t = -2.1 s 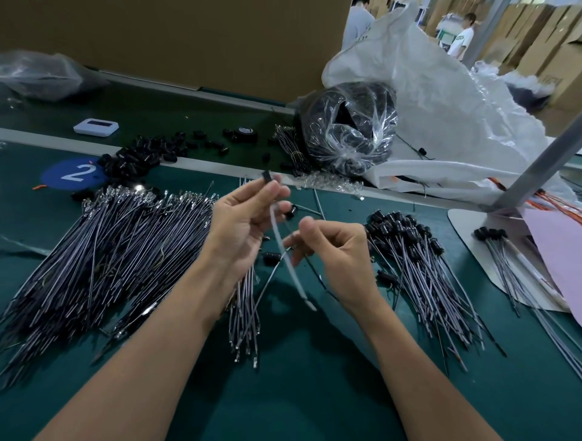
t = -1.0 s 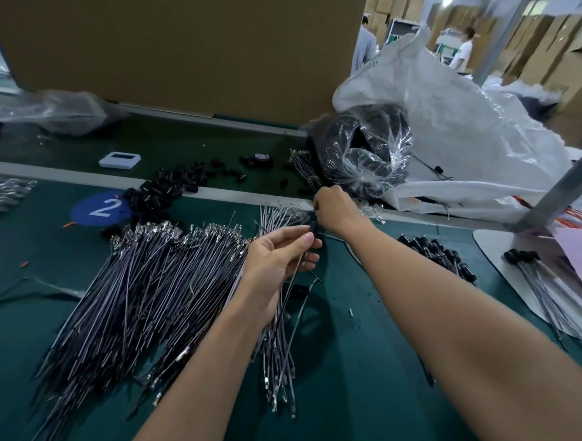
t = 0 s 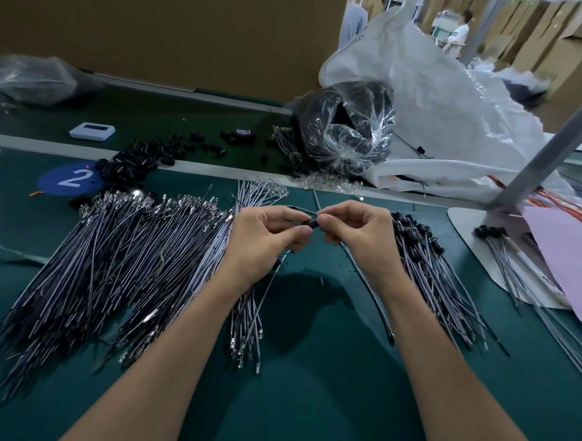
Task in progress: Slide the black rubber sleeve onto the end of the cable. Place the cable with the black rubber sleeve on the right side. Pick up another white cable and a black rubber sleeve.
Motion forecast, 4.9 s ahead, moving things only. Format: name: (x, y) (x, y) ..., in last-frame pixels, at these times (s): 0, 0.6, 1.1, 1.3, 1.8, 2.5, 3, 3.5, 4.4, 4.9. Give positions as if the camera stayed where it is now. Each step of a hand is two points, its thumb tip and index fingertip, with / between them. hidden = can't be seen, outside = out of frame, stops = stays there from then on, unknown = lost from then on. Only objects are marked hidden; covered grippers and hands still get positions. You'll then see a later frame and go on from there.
black rubber sleeve with attached cables: (311, 224) (317, 229) (317, 231) (317, 231) (494, 206) hidden hidden hidden hidden hidden
white cable with metal terminal: (270, 285) (270, 285) (270, 285) (270, 285) (270, 285) (266, 294) (284, 302) (293, 300) (331, 258) (332, 259)
left hand: (310, 232)/(312, 219) (313, 238)/(317, 223) (311, 239)/(312, 222) (312, 238)/(316, 223) (208, 165)/(254, 183) (224, 170)/(262, 193) (247, 170)/(250, 190) (191, 259)/(180, 260) (191, 261)/(182, 253) (163, 244)/(178, 249)
right hand: (316, 218)/(318, 215) (326, 230)/(321, 223) (322, 233)/(317, 227) (321, 228)/(316, 222) (503, 166)/(475, 177) (254, 263)/(269, 257) (275, 261)/(292, 238) (287, 263)/(296, 276) (314, 232)/(313, 234) (314, 232)/(312, 235)

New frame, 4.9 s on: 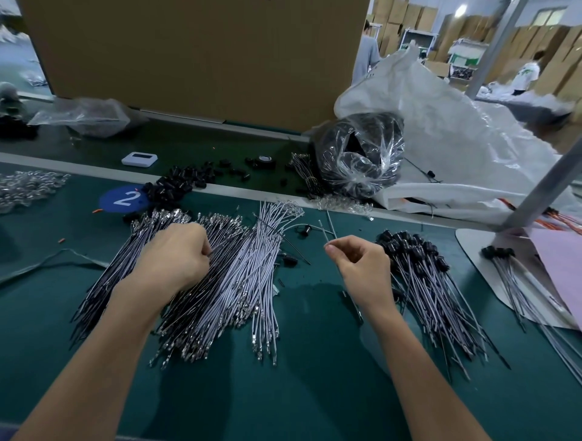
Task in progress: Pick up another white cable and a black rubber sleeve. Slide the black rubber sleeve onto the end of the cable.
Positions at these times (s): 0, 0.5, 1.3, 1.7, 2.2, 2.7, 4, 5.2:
white cable with metal terminal: (341, 271) (337, 263) (343, 274) (338, 273) (337, 262) (327, 269) (341, 243) (339, 244)
black cable with metal terminal: hidden hidden (358, 295) (343, 287) (343, 283) (329, 278) (336, 248) (336, 249)
black rubber sleeve: (289, 261) (289, 261) (289, 261) (289, 261) (289, 261) (289, 261) (304, 239) (308, 242)
left hand: (198, 254)/(209, 258) (183, 224)/(194, 221) (333, 260)/(343, 261) (327, 266)/(342, 267) (329, 236)/(325, 230) (304, 225)/(303, 223) (303, 246)/(306, 237) (310, 245)/(309, 225)
right hand: (325, 247)/(323, 249) (329, 243)/(325, 244) (334, 240)/(330, 241) (329, 243)/(331, 243) (329, 238)/(328, 234) (316, 247)/(313, 245) (338, 241)/(334, 239) (337, 242)/(334, 241)

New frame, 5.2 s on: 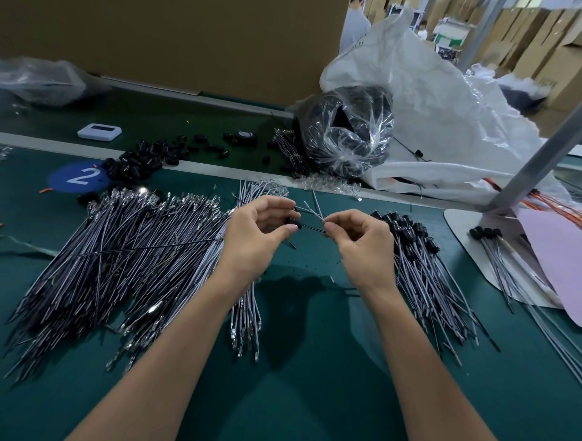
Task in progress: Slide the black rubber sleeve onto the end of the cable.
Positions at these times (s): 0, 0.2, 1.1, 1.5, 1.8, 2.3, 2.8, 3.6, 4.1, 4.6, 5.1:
white cable with metal terminal: (327, 225) (324, 228) (322, 225) (320, 222) (320, 221) (323, 216) (315, 225) (315, 227) (322, 230) (324, 233) (287, 198)
black cable with metal terminal: (325, 232) (321, 235) (321, 235) (323, 233) (326, 232) (327, 235) (318, 237) (334, 239) (330, 236) (329, 239) (286, 202)
black rubber sleeve: (294, 224) (295, 223) (303, 229) (308, 229) (313, 225) (296, 211) (279, 206) (290, 212) (301, 218) (305, 224) (324, 209)
left hand: (296, 228)/(295, 205) (297, 227)/(293, 204) (305, 236)/(302, 206) (309, 235)/(302, 208) (309, 228)/(306, 216) (291, 212)/(292, 205) (270, 202)/(272, 195) (284, 209)/(285, 201) (293, 213)/(296, 206) (303, 217)/(306, 214) (242, 186)/(247, 184)
right hand: (325, 224)/(322, 222) (321, 226)/(319, 226) (323, 224)/(318, 226) (318, 222)/(316, 225) (320, 220)/(318, 222) (324, 213)/(322, 215) (316, 225)/(313, 224) (313, 223)/(311, 225) (310, 226)/(311, 222) (300, 230)/(305, 221) (321, 217)/(328, 213)

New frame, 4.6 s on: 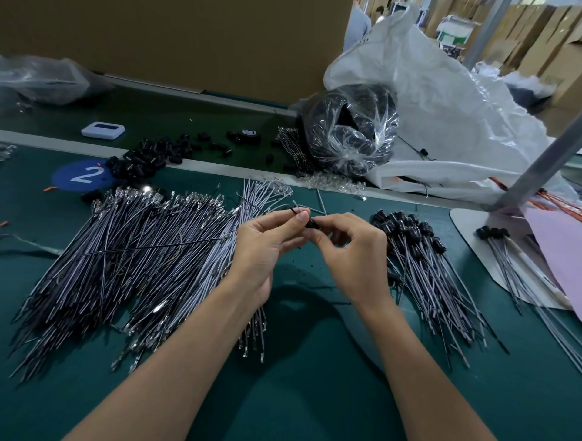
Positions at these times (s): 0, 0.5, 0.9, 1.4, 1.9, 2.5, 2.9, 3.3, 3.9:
white cable with metal terminal: (329, 233) (293, 197) (346, 253) (314, 260) (316, 260) (317, 264) (319, 265) (319, 262) (319, 247)
black cable with metal terminal: (335, 238) (291, 201) (348, 253) (318, 264) (323, 267) (324, 270) (325, 270) (322, 269) (323, 247)
black rubber sleeve: (311, 224) (330, 208) (332, 201) (300, 204) (301, 216) (298, 219) (297, 220) (299, 220) (309, 205)
left hand: (309, 217)/(311, 213) (247, 185)/(252, 183) (291, 191)/(308, 201) (300, 210)/(301, 202) (300, 204)/(300, 195) (293, 202)/(295, 195) (292, 204)/(296, 199) (298, 210)/(301, 205) (317, 219)/(321, 205)
right hand: (305, 229)/(310, 221) (327, 216)/(334, 212) (338, 210)/(335, 200) (301, 232)/(297, 236) (299, 230)/(297, 235) (298, 233)/(296, 233) (297, 232)/(297, 231) (298, 231)/(296, 230) (306, 224)/(312, 238)

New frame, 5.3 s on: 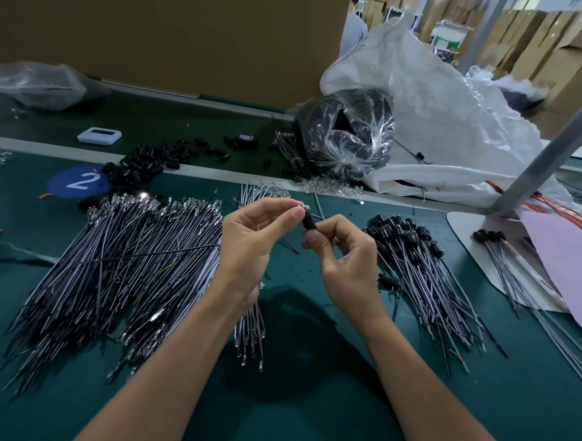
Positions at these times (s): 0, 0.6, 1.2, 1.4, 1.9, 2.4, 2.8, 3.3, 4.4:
white cable with metal terminal: (324, 255) (323, 256) (313, 253) (313, 252) (301, 250) (282, 294) (285, 291) (280, 294) (300, 266)
black cable with metal terminal: (327, 255) (327, 256) (316, 253) (316, 252) (304, 250) (284, 305) (287, 306) (285, 306) (298, 268)
black rubber sleeve: (308, 220) (306, 221) (302, 216) (303, 215) (293, 206) (302, 226) (307, 232) (308, 237) (323, 248)
left hand: (304, 214)/(305, 206) (307, 216)/(305, 206) (317, 231)/(317, 211) (320, 231)/(318, 208) (311, 219)/(305, 201) (309, 234)/(309, 231) (315, 244)/(315, 233) (317, 250)/(317, 238) (321, 258)/(321, 246)
right hand: (307, 231)/(307, 239) (304, 232)/(300, 231) (302, 231)/(303, 241) (302, 229)/(302, 242) (290, 240)/(292, 247) (368, 197)/(357, 190) (362, 197)/(359, 198) (313, 231)/(316, 224) (333, 244)/(326, 241)

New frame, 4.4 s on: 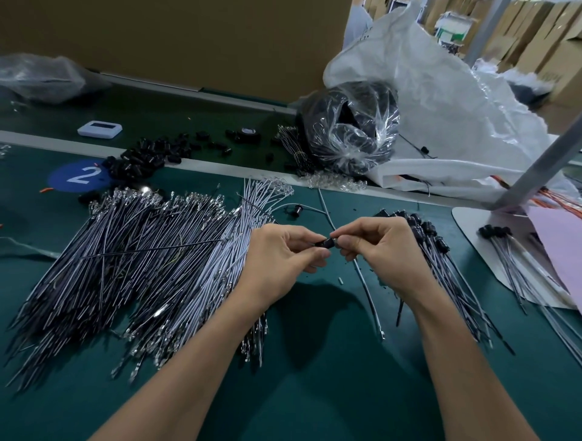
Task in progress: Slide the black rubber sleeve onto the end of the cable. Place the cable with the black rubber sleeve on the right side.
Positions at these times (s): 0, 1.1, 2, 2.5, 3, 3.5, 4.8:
white cable with metal terminal: (305, 261) (302, 262) (495, 268) hidden hidden hidden hidden
black cable with metal terminal: (303, 264) (300, 264) (521, 284) hidden hidden hidden hidden
black rubber sleeve: (327, 243) (327, 243) (486, 192) hidden hidden hidden hidden
white cable with metal terminal: hidden hidden hidden hidden (264, 268) (296, 219) (336, 214)
left hand: (325, 254)/(326, 241) (325, 249)/(329, 240) (268, 184)/(304, 200) (219, 182)/(263, 197) (203, 180)/(249, 193) (212, 180)/(251, 196) (181, 247)/(187, 254)
right hand: (338, 240)/(331, 236) (329, 245)/(326, 231) (497, 183)/(474, 172) (346, 214)/(340, 220) (251, 257)/(269, 275) (291, 231)/(282, 235) (336, 202)/(327, 207)

